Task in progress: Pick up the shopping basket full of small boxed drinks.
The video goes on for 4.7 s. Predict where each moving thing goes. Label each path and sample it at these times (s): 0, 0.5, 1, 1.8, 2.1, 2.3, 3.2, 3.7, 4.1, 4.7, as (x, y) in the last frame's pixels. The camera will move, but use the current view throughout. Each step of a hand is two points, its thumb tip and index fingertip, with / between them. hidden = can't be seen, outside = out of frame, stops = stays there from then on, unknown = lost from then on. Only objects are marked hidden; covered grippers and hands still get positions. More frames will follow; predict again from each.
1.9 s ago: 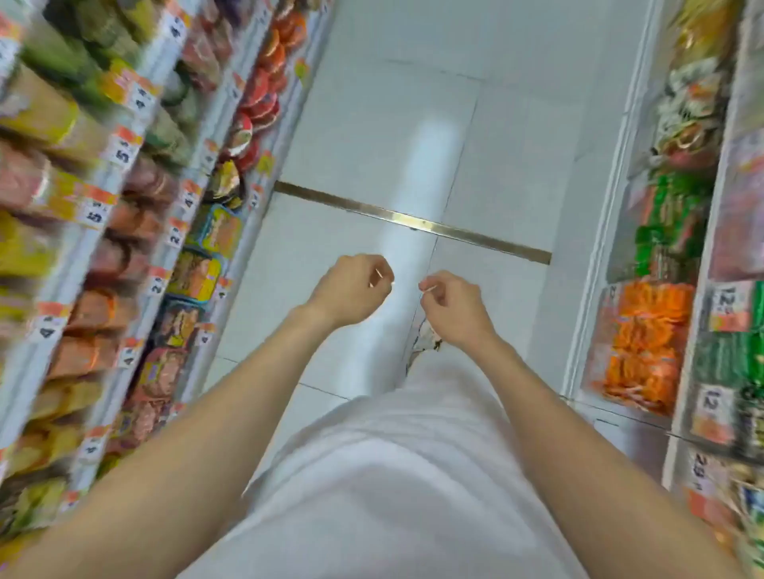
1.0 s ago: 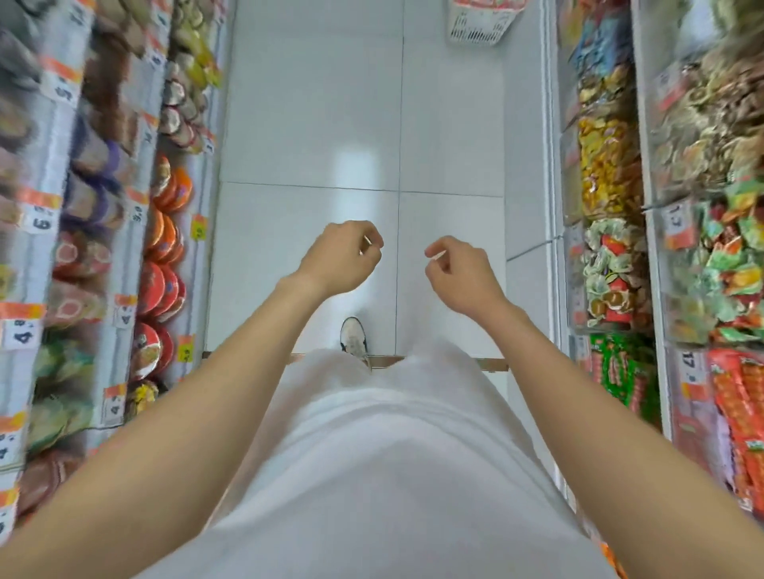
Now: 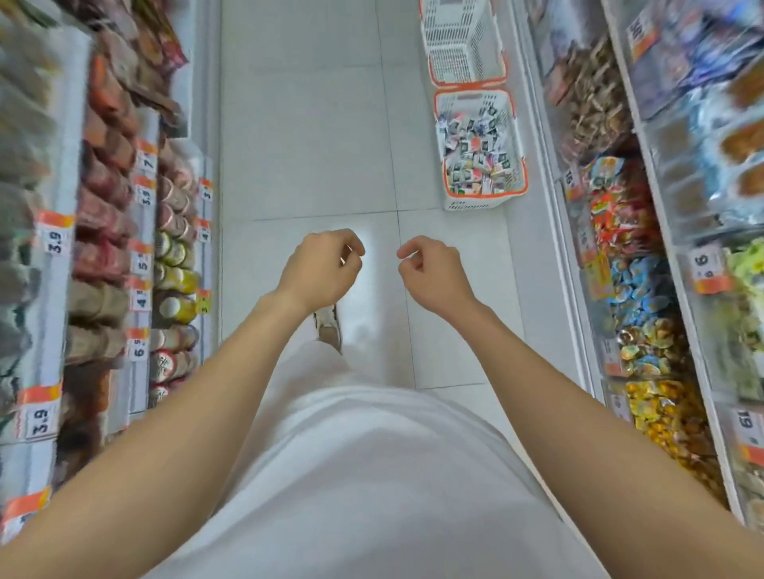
white shopping basket of boxed drinks: (480, 146) (480, 146) (480, 146) (480, 146) (480, 146) (480, 146) (482, 157) (479, 157) (479, 155) (455, 151)
left hand: (349, 257)/(361, 259) (367, 29)/(376, 43) outside (478, 13)/(474, 20) (457, 74)/(454, 79) (448, 98)/(449, 90) (476, 123)/(486, 123) (476, 131)/(486, 132) (488, 100)/(487, 109) (496, 89)/(485, 108)
right hand: (413, 263)/(401, 260) (412, 73)/(407, 73) outside (485, 32)/(482, 38) (467, 90)/(465, 93) (459, 105)/(457, 107) (454, 163)/(461, 172) (458, 169)/(466, 192) (475, 123)/(484, 126) (465, 128)/(471, 128)

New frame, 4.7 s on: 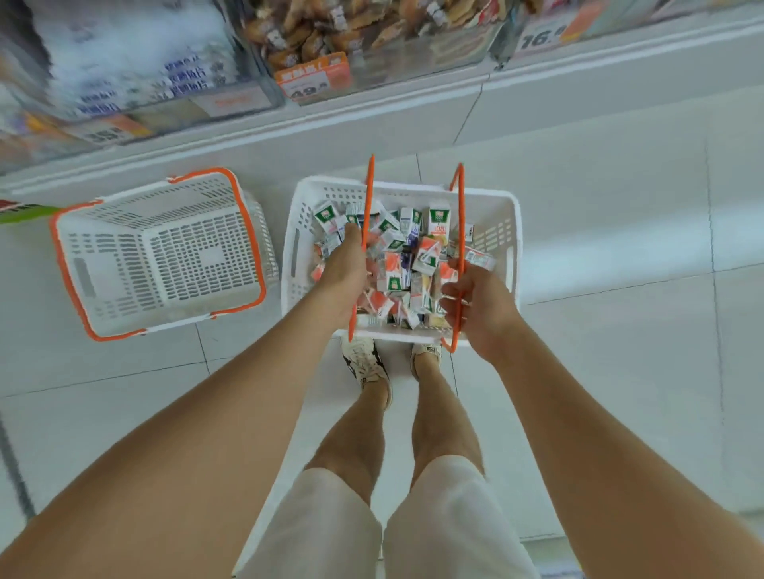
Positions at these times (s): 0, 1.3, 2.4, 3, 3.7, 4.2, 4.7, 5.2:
white shopping basket of boxed drinks: (402, 263) outside outside outside outside outside outside outside

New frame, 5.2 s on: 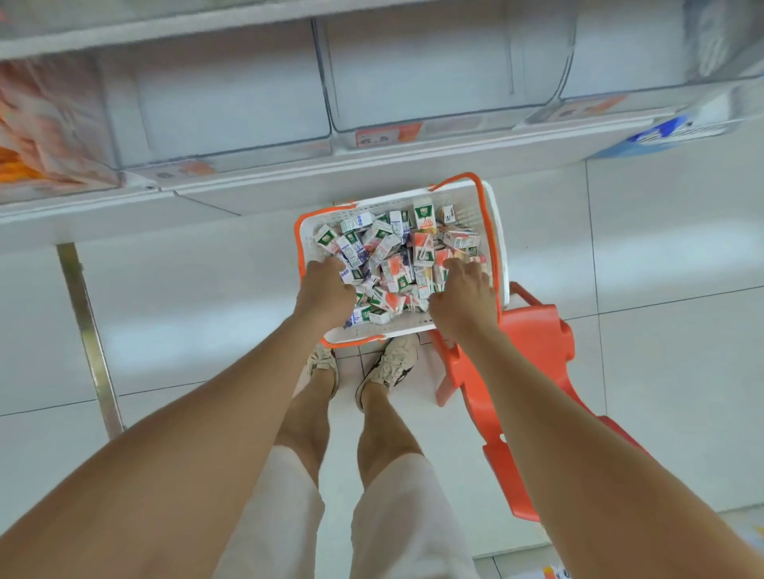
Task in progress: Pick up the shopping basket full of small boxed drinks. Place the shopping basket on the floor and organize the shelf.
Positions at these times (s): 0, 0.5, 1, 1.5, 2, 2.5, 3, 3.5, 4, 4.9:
clear plastic shelf bin: (633, 54) (633, 54) (633, 54) (633, 54) (633, 54) (633, 54) (633, 54) (633, 54) (633, 54) (652, 19)
left hand: (344, 290)/(338, 266) (250, 267)/(282, 265) (294, 218)/(357, 220) (433, 171)/(442, 167) (423, 226)/(424, 219) (412, 239)/(404, 226) (415, 257)/(410, 236) (433, 259)/(427, 240) (451, 239)/(443, 218) (468, 152)/(489, 118)
right hand: (445, 302)/(450, 265) (362, 298)/(357, 302) (367, 162)/(365, 147) (524, 146)/(511, 150) (457, 215)/(449, 212) (452, 232)/(454, 237) (471, 242)/(477, 247) (487, 251)/(490, 255) (487, 228)/(484, 214) (602, 104)/(590, 86)

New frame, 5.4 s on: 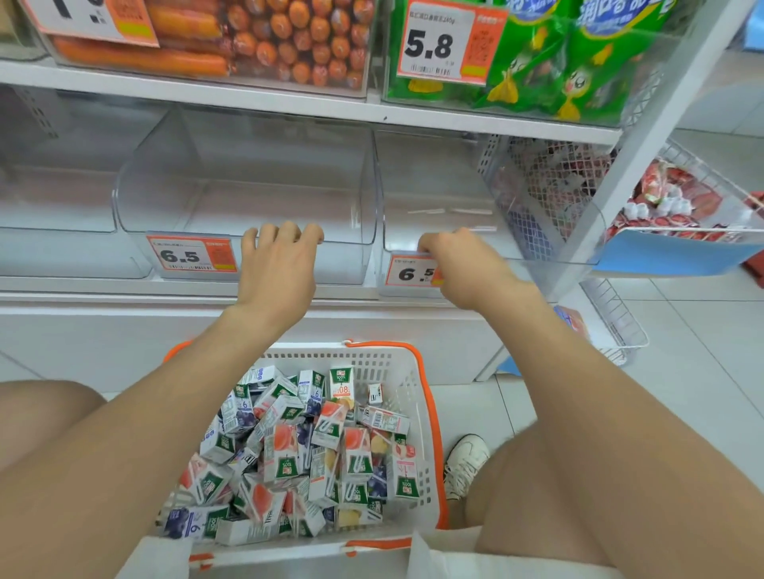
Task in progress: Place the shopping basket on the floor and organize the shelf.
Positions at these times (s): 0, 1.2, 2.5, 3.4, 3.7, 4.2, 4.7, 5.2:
clear plastic shelf bin: (62, 191) (62, 191) (43, 189) (39, 194) (31, 200) (41, 197) stops
left hand: (283, 270)/(309, 242) (187, 255)/(209, 231) outside/(1, 232) outside (84, 289)/(84, 246) (93, 288)/(109, 261) (236, 312)/(265, 279) (300, 336)/(316, 293)
right hand: (451, 270)/(429, 259) (303, 254)/(284, 225) (63, 245)/(34, 221) (77, 280)/(26, 252) (229, 280)/(190, 251) (283, 273)/(247, 248) (314, 295)/(298, 274) unknown

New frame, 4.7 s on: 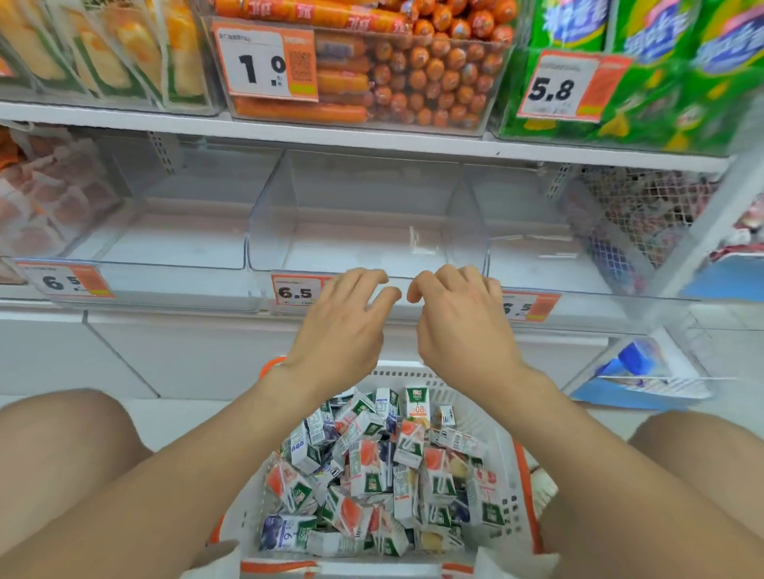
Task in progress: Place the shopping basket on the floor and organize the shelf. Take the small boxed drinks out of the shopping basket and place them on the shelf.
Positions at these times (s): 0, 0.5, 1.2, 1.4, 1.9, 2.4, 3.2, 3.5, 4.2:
peach juice carton: hidden hidden hidden hidden (412, 438) (379, 406) (312, 329) (307, 325) (119, 202)
peach juice carton: hidden hidden hidden hidden hidden (427, 406) (366, 318) (350, 310) (146, 204)
left hand: (359, 328)/(386, 299) (409, 353)/(424, 312) (365, 444)/(375, 446) (353, 472)/(371, 454) (383, 469)/(427, 447) (388, 394)/(384, 386) (315, 301)/(314, 300) (301, 290)/(301, 287) (64, 204)/(85, 168)

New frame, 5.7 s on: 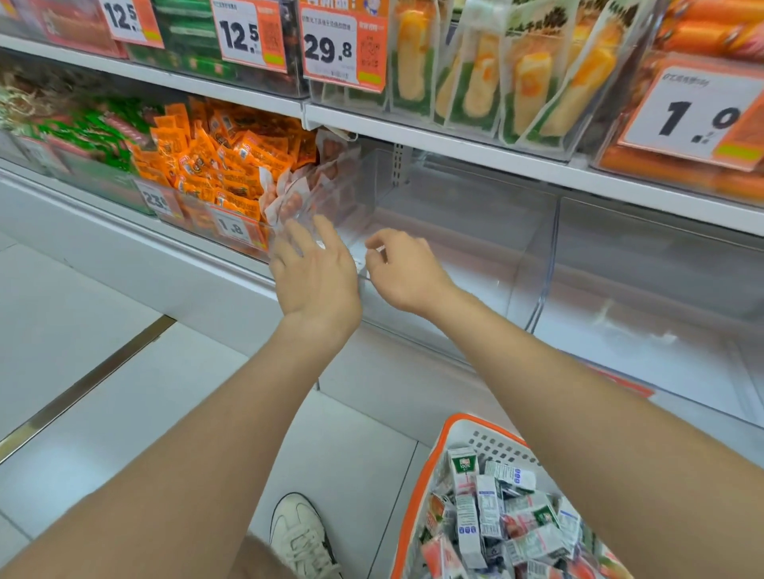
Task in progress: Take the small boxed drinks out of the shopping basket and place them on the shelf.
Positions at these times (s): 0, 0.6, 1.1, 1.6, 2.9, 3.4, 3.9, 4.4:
peach juice carton: hidden hidden hidden outside (686, 492) (604, 445) (392, 267) (384, 280)
purple grape juice carton: hidden hidden hidden (508, 523) (575, 453) (496, 373) (383, 347) (425, 350)
left hand: (331, 299)/(308, 228) (498, 521)/(498, 505) (475, 530)/(512, 506) (494, 545)/(510, 487) (598, 440)/(599, 417) (503, 348)/(510, 337) (380, 329)/(395, 319) (434, 325)/(432, 312)
right hand: (379, 254)/(373, 262) (596, 557)/(591, 568) outside/(537, 555) outside/(543, 577) (685, 468)/(631, 456) (591, 419)/(584, 392) (394, 271)/(403, 277) (445, 262)/(421, 263)

